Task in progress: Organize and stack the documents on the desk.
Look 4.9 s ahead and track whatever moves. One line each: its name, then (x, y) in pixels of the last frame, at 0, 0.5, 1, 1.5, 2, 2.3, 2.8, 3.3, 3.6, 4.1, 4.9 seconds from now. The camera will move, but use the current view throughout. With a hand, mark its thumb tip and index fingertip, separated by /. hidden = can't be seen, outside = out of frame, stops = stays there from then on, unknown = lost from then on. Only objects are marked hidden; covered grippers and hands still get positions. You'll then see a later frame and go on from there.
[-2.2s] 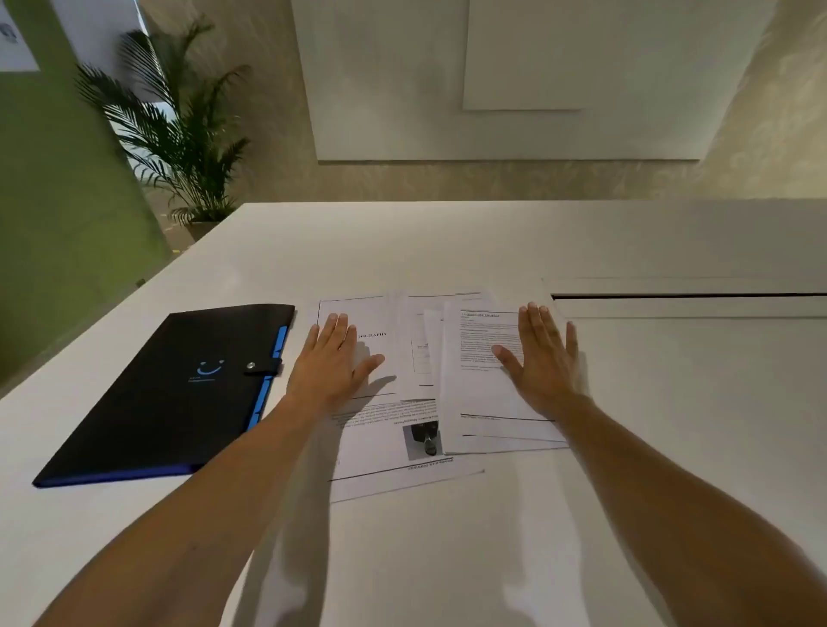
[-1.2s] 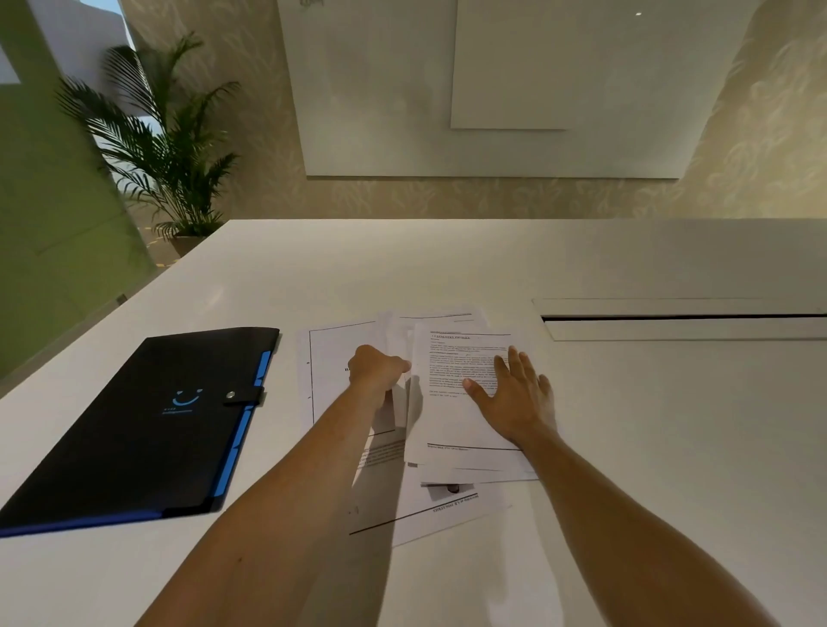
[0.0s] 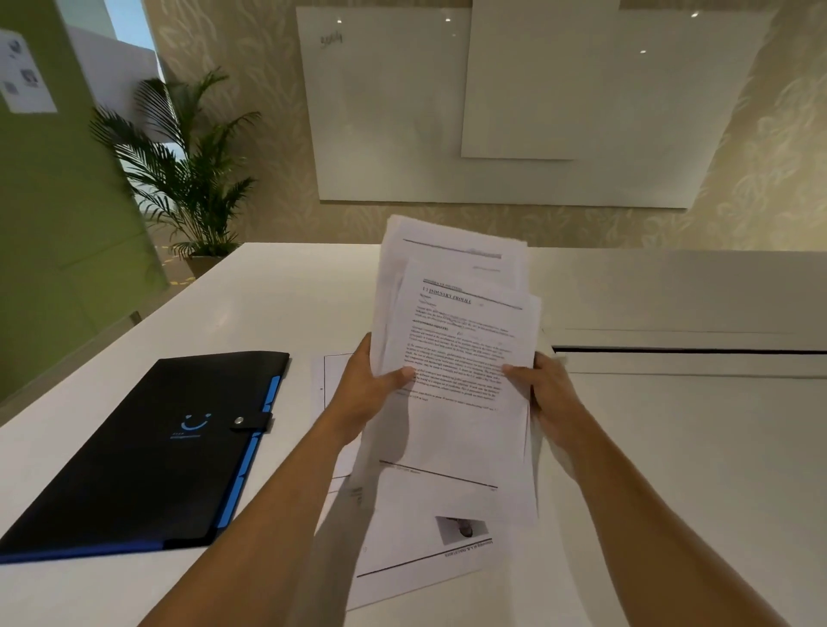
stack of printed white documents: (455, 368) (420, 331) (417, 340) (420, 331) (453, 420) (428, 439) (427, 443) (418, 442) (417, 440) (418, 396) (430, 331)
left hand: (418, 365)/(399, 331) (374, 291)/(344, 260) (374, 321)/(358, 293) (348, 322)/(347, 307) (344, 385)/(307, 385) (349, 381)/(318, 387) (354, 405)/(330, 408) (372, 393)/(374, 401) (388, 392)/(385, 391) (381, 381)/(365, 345) (389, 305)/(355, 274)
right hand: (502, 372)/(500, 357) (479, 322)/(500, 285) (460, 340)/(467, 307) (471, 326)/(478, 308) (498, 407)/(487, 391) (475, 410)/(467, 404) (474, 414)/(464, 408) (463, 411)/(459, 409) (463, 414)/(466, 408) (464, 385)/(459, 372) (475, 322)/(504, 281)

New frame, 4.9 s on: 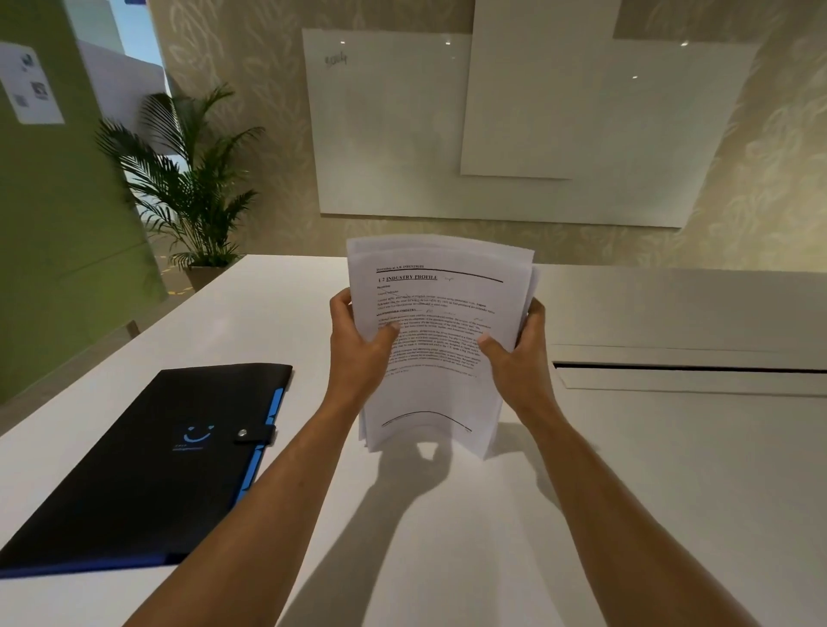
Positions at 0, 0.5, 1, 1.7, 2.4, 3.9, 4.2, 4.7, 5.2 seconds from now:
stack of printed white documents: (437, 346) (434, 343) (434, 344) (435, 347) (435, 348) (451, 355) (454, 372) (452, 331) (445, 370)
left hand: (397, 320)/(364, 289) (391, 328)/(354, 297) (405, 284)/(377, 236) (383, 327)/(372, 301) (372, 339)/(371, 329) (401, 382)/(384, 354) (376, 353)/(337, 320) (369, 327)/(361, 316) (365, 370)/(354, 353)
right hand: (481, 337)/(509, 298) (479, 345)/(512, 305) (479, 284)/(504, 224) (483, 345)/(493, 308) (483, 358)/(494, 330) (509, 375)/(517, 359) (518, 367)/(518, 350) (516, 339)/(540, 316) (508, 389)/(509, 367)

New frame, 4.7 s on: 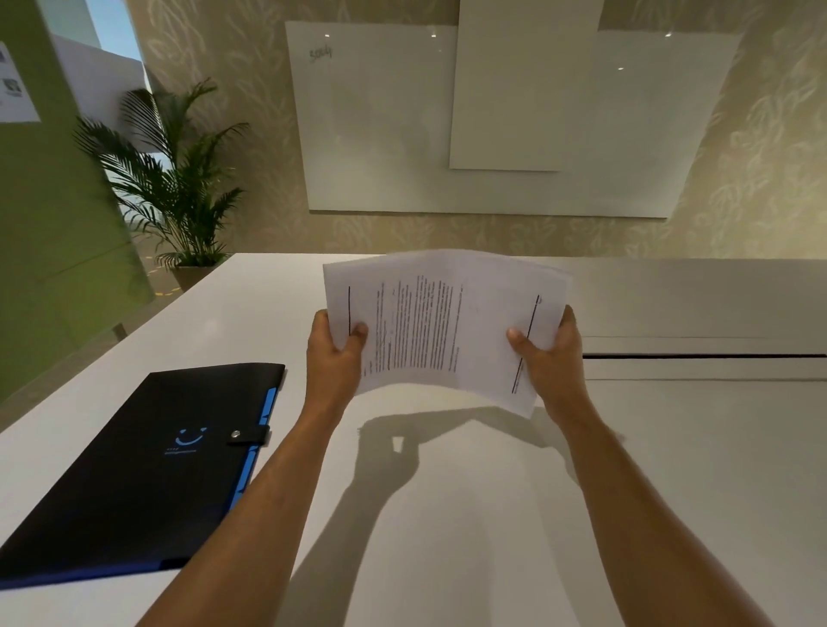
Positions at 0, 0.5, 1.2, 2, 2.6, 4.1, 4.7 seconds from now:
stack of printed white documents: (446, 326) (439, 365) (437, 378) (435, 374) (432, 373) (448, 319) (444, 347)
left hand: (362, 323)/(354, 313) (359, 367)/(347, 351) (361, 363)/(309, 310) (366, 347)/(355, 306) (361, 348)/(353, 304) (395, 299)/(400, 290) (399, 346)/(383, 321)
right hand: (510, 332)/(533, 308) (502, 382)/(503, 360) (508, 376)/(558, 311) (511, 351)/(533, 312) (520, 347)/(523, 310) (494, 313)/(503, 294) (484, 359)/(500, 330)

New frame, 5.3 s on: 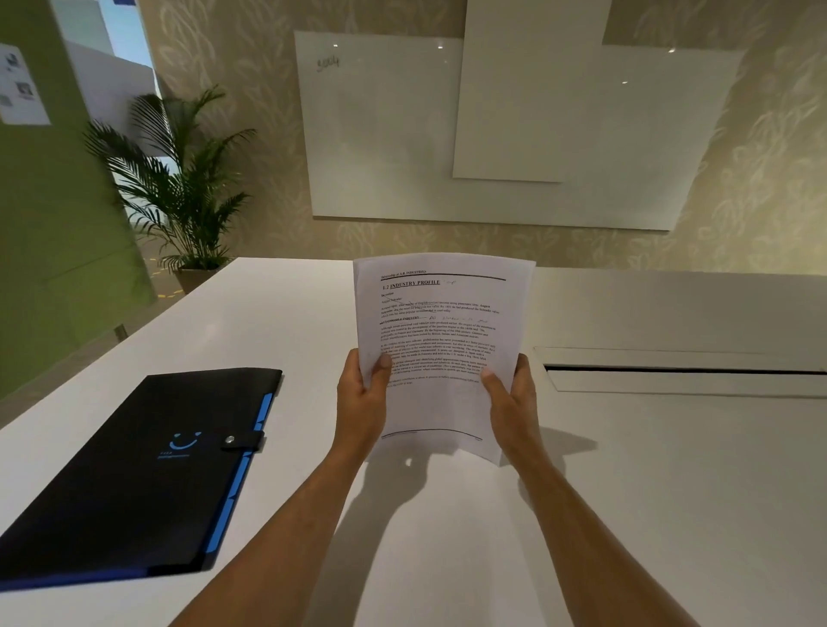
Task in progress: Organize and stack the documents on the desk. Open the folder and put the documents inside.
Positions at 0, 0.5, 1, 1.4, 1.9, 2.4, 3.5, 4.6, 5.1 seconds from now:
stack of printed white documents: (439, 356) (444, 409) (446, 444) (443, 451) (435, 455) (442, 450) stops
black and blue smiley folder: (155, 463) (155, 463) (155, 463) (155, 463) (155, 463) (148, 469) (239, 448) (250, 438) (267, 427)
left hand: (386, 354)/(387, 345) (390, 379)/(387, 379) (398, 427)/(388, 417) (384, 426)/(377, 427) (309, 424)/(306, 411) (206, 448)/(205, 420) (300, 442)/(286, 409) (301, 375)/(292, 369) (310, 412)/(281, 358)
right hand: (484, 372)/(492, 353) (489, 400)/(489, 383) (483, 433)/(491, 420) (486, 443)/(494, 438) (408, 413)/(420, 391) (254, 442)/(255, 439) (307, 438)/(311, 421) (365, 414)/(356, 407) (369, 403)/(361, 398)

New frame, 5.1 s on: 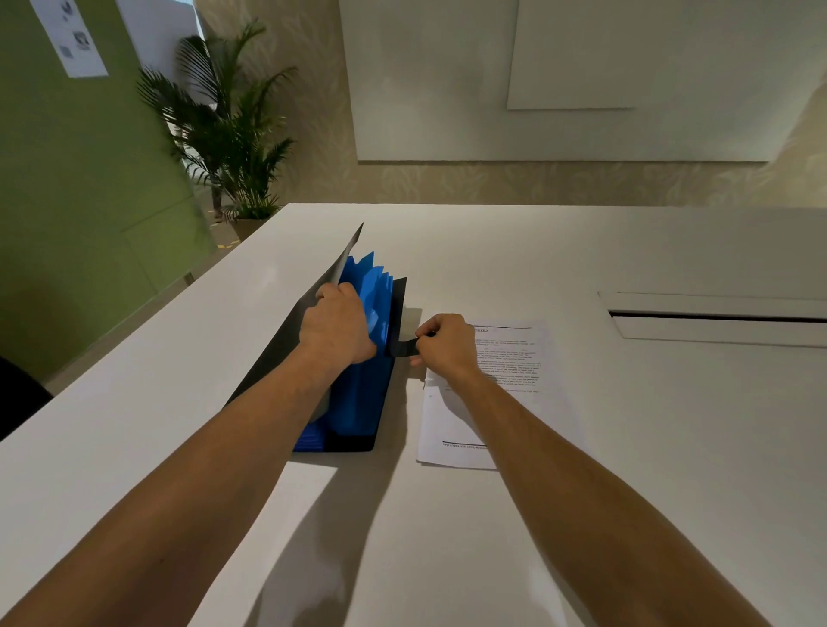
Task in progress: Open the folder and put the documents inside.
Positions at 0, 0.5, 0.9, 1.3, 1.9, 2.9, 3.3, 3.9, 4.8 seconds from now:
stack of printed white documents: (498, 390) (498, 390) (498, 390) (499, 391) (498, 391) (521, 319) (492, 327) (497, 342) hidden
black and blue smiley folder: (329, 359) (340, 359) (327, 372) (327, 374) (326, 375) (347, 370) (379, 369) (415, 371) (455, 384)
left hand: (367, 349)/(338, 297) (355, 323)/(351, 293) (377, 359)/(387, 342) (432, 373)/(388, 379) (434, 385)/(392, 376) (389, 345)/(390, 349) (425, 333)/(422, 338) (458, 326)/(450, 335) (528, 370)/(520, 324)
right hand: (425, 342)/(417, 337) (416, 340)/(425, 326) (530, 363)/(554, 353) (526, 375)/(551, 372) (551, 370)/(557, 381) (570, 316)/(577, 294) (521, 306)/(537, 289) (503, 312)/(507, 301) (544, 364)/(548, 340)

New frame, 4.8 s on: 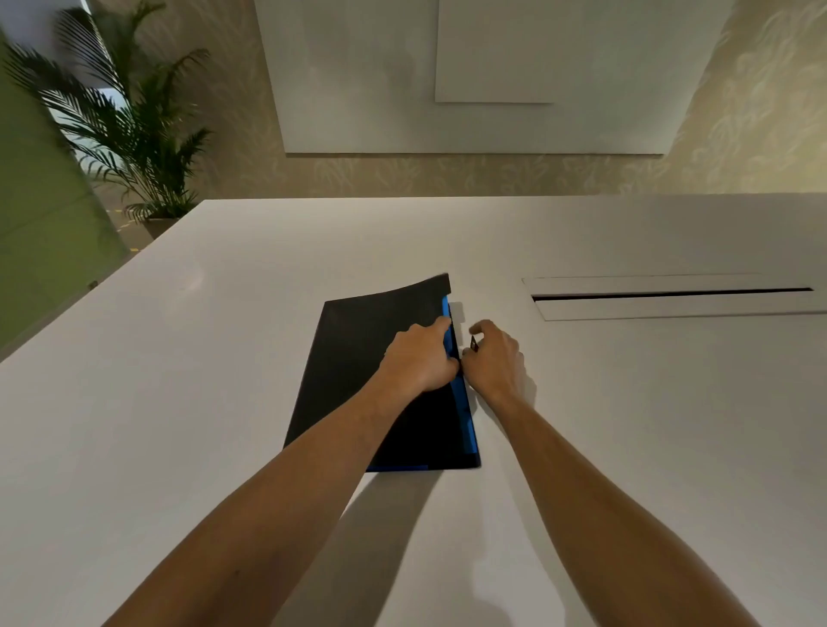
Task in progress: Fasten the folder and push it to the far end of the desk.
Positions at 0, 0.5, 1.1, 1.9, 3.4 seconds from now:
black and blue smiley folder: (382, 381) (394, 380) (393, 380) (398, 381) (470, 244)
left hand: (455, 360)/(446, 315) (442, 377)/(439, 354) (444, 375)/(445, 353) (358, 363)/(322, 347) (435, 260)/(428, 249)
right hand: (471, 352)/(475, 328) (455, 367)/(452, 355) (454, 377)/(449, 358) (456, 386)/(482, 394) (508, 266)/(526, 249)

